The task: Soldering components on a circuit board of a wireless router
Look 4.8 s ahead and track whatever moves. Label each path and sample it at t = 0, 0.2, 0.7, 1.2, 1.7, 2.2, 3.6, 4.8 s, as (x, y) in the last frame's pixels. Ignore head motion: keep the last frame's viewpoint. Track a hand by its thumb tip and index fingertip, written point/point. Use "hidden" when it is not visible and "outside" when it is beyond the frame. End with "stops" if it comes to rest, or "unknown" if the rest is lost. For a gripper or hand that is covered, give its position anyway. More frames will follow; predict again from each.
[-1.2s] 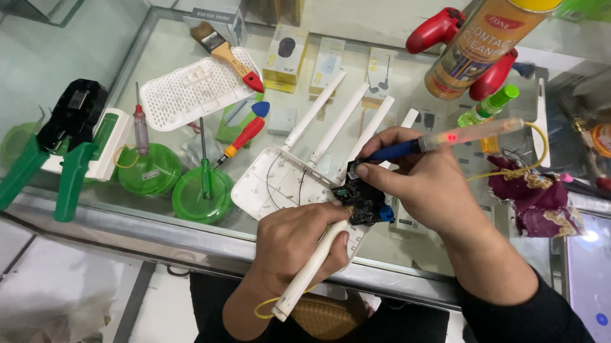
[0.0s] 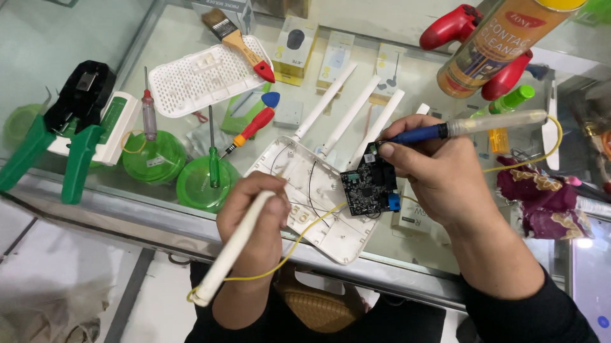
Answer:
white probe with yellow wire: (234, 246) (305, 271) (318, 262) (321, 261) (321, 259) (321, 259) (320, 260) (306, 254)
blue and clear LED tester pen: (465, 127) (458, 130) (456, 134) (455, 134) (455, 133) (455, 133) (457, 136) (475, 126)
left hand: (276, 198)/(280, 186) (352, 233)/(349, 204) (358, 220)/(358, 208) (361, 217)/(361, 203) (360, 216)/(360, 203) (358, 215)/(359, 204) (360, 218)/(358, 205) (349, 217)/(347, 198)
right hand: (383, 150)/(390, 137) (377, 155)/(384, 144) (373, 158)/(381, 148) (372, 158)/(380, 148) (372, 157)/(379, 148) (371, 158)/(379, 148) (370, 162)/(379, 150) (390, 146)/(399, 132)

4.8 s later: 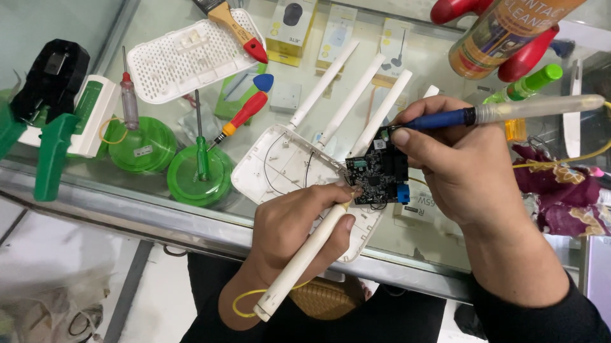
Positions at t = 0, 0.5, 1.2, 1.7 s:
white probe with yellow wire: (302, 260) (318, 269) stops
blue and clear LED tester pen: (498, 113) (495, 116) (485, 121) (485, 122)
left hand: (350, 218)/(348, 197) (364, 223)/(362, 207) stops
right hand: (397, 136)/(408, 119) (393, 136)/(400, 124) (384, 142)/(394, 130) (386, 144)/(393, 132)

